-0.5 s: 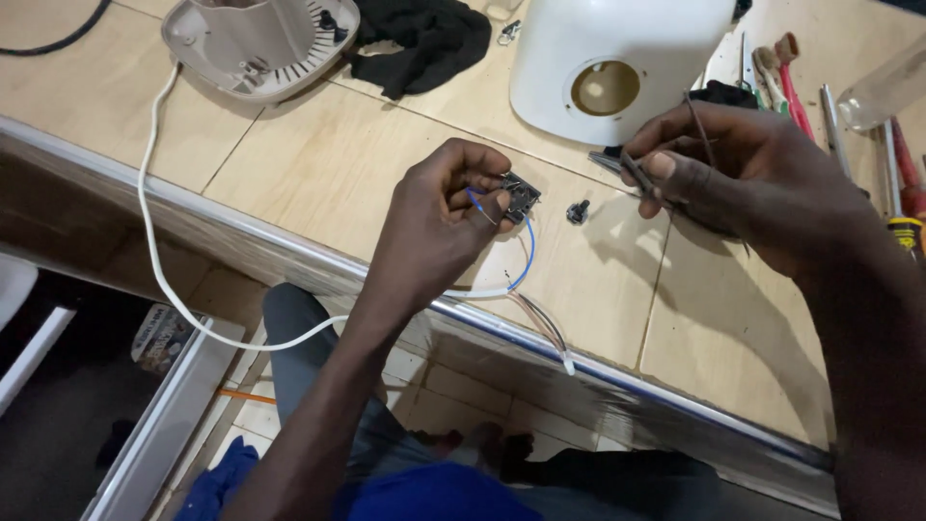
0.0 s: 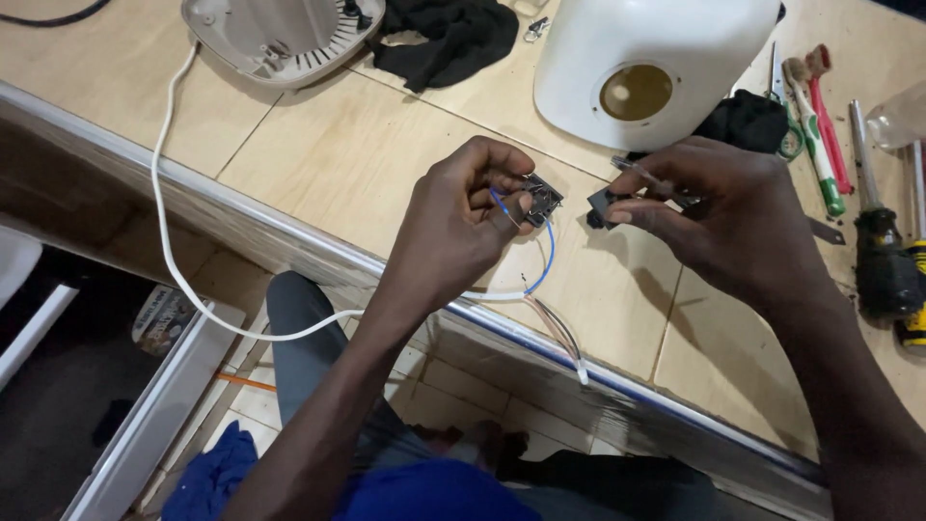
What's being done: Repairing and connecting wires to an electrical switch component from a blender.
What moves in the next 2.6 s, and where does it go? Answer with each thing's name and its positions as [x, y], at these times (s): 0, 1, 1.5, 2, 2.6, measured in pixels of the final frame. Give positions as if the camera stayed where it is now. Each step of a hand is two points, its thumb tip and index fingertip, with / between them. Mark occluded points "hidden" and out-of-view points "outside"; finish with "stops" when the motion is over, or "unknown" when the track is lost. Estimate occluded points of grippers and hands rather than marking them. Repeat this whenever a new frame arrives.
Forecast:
black square switch cover: [605, 205] [606, 210] [600, 217] [600, 220] [639, 205]
right hand: [608, 216]/[617, 189] [606, 218]/[621, 194] [624, 210]/[631, 197] [609, 250]/[609, 195] [646, 229]/[656, 187]

